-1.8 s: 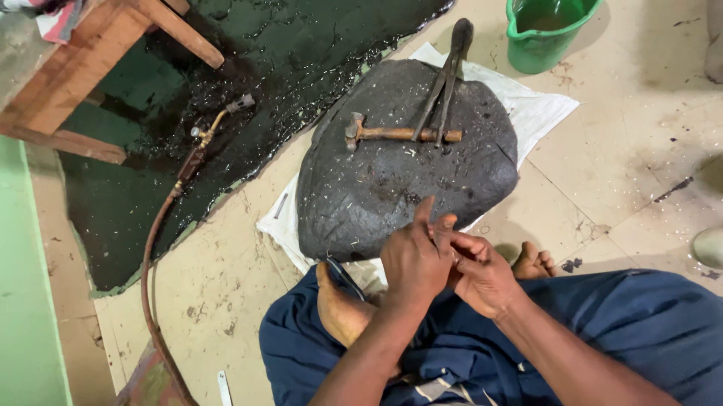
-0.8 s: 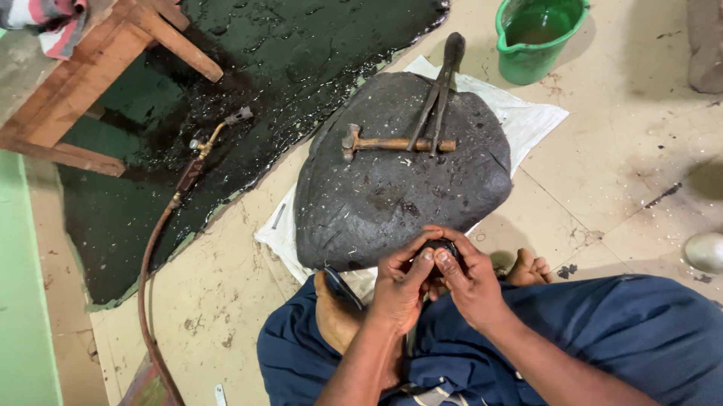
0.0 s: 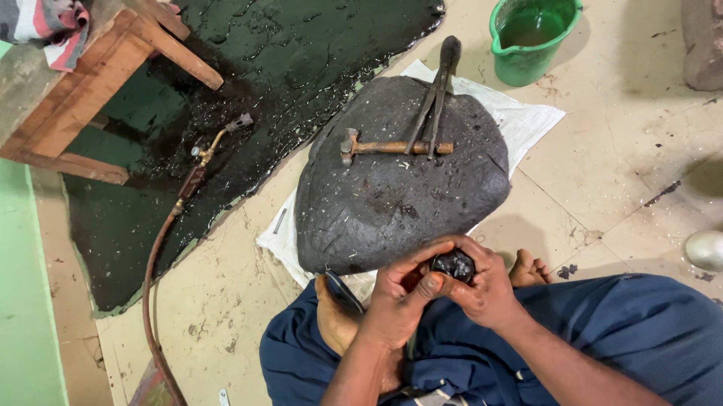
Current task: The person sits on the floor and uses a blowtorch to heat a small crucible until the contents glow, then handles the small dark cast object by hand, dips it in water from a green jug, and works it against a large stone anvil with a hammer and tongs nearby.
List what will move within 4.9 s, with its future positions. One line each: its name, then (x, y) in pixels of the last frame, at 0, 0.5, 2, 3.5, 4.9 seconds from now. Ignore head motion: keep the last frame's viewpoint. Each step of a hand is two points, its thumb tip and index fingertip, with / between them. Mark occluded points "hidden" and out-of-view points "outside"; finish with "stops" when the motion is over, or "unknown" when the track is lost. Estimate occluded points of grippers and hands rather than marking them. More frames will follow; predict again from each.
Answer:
small black ball-shaped lump: (452, 267) (441, 268) (536, 242) (528, 233) (530, 232)
small silvery-white dome cup: (705, 250) (705, 250) (705, 250) (705, 250) (669, 203)
left hand: (439, 277)/(449, 249) (425, 274)/(418, 221) (539, 264)/(530, 224) (518, 248)/(513, 203) (483, 263)/(484, 249)
right hand: (436, 280)/(437, 248) (431, 291)/(419, 238) (543, 254)/(539, 239) (541, 246)/(543, 235) (704, 215)/(686, 174)

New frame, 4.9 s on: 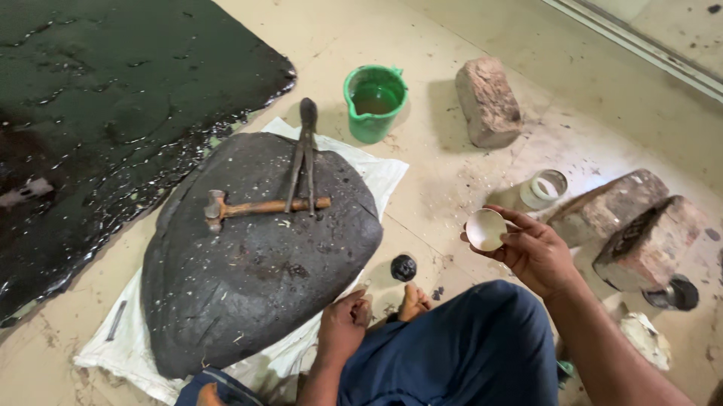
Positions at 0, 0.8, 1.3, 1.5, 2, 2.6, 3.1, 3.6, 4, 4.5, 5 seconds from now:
small silvery-white dome cup: (486, 230) (370, 103) (408, 73) (439, 188) (404, 266) (403, 268) (406, 266) (400, 272) hidden hidden hidden
left hand: (367, 305)/(364, 291) (396, 310)/(393, 295) (387, 295)/(382, 281) (386, 296)/(382, 279) (402, 306)/(396, 273) (398, 305)/(397, 273) (395, 305)/(395, 272) (393, 302)/(395, 271) (393, 302)/(396, 278) (390, 292)/(392, 279) (398, 301)/(396, 284)
right hand: (505, 235)/(489, 209) (373, 97)/(377, 96) (425, 75)/(420, 62) (452, 186)/(455, 173) (422, 282)/(409, 263) (413, 283)/(401, 254) (421, 286)/(407, 249) (386, 220)/(400, 193) (381, 232)/(393, 205) (391, 237)/(390, 213) (399, 243)/(390, 213)

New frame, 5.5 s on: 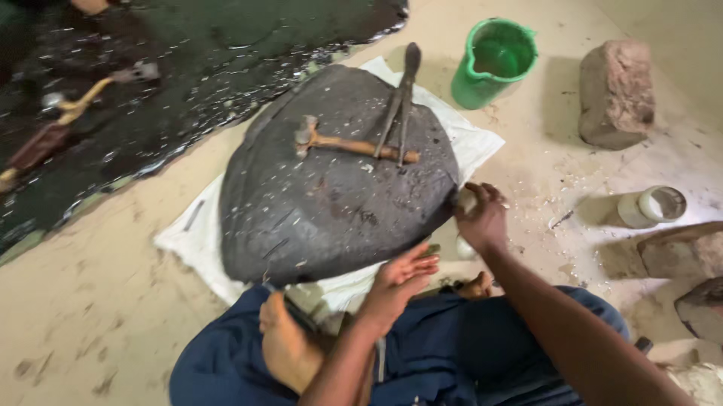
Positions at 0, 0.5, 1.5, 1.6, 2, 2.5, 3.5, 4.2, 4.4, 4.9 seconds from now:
small silvery-white dome cup: (465, 246) (455, 243) (350, 195) (349, 196) (346, 197) (425, 249) (347, 193) (360, 166) (366, 168) (349, 191)
left hand: (424, 278)/(423, 246) outside/(122, 385) outside (169, 380)/(150, 369) (270, 254)/(263, 232) outside (221, 336)/(194, 315) (220, 335)/(191, 317) stops
right hand: (459, 206)/(469, 183) (446, 252)/(456, 230) (357, 187)/(351, 169) (353, 192)/(356, 173) (340, 212)/(344, 177) (419, 259)/(415, 225) (357, 197)/(353, 187) (364, 188)/(355, 157) (373, 188)/(361, 156) (357, 208)/(340, 187)

